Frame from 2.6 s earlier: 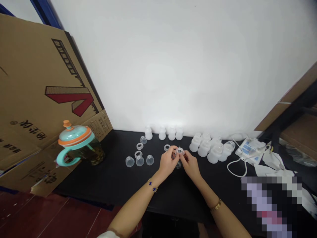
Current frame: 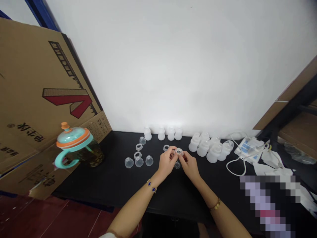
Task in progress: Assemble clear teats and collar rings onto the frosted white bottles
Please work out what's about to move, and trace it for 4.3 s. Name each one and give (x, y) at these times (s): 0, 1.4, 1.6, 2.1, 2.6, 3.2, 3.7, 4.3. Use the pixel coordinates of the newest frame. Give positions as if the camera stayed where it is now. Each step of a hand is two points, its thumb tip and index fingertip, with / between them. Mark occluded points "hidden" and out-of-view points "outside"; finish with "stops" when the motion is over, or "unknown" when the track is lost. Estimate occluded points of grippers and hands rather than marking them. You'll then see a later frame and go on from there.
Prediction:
right hand: (179, 154)/(182, 161) (179, 154)/(182, 161) (179, 155)/(182, 161) (179, 154)/(178, 157) (180, 152)/(179, 155) (179, 153)/(178, 156) (179, 153)/(180, 159) (179, 153)/(178, 155)

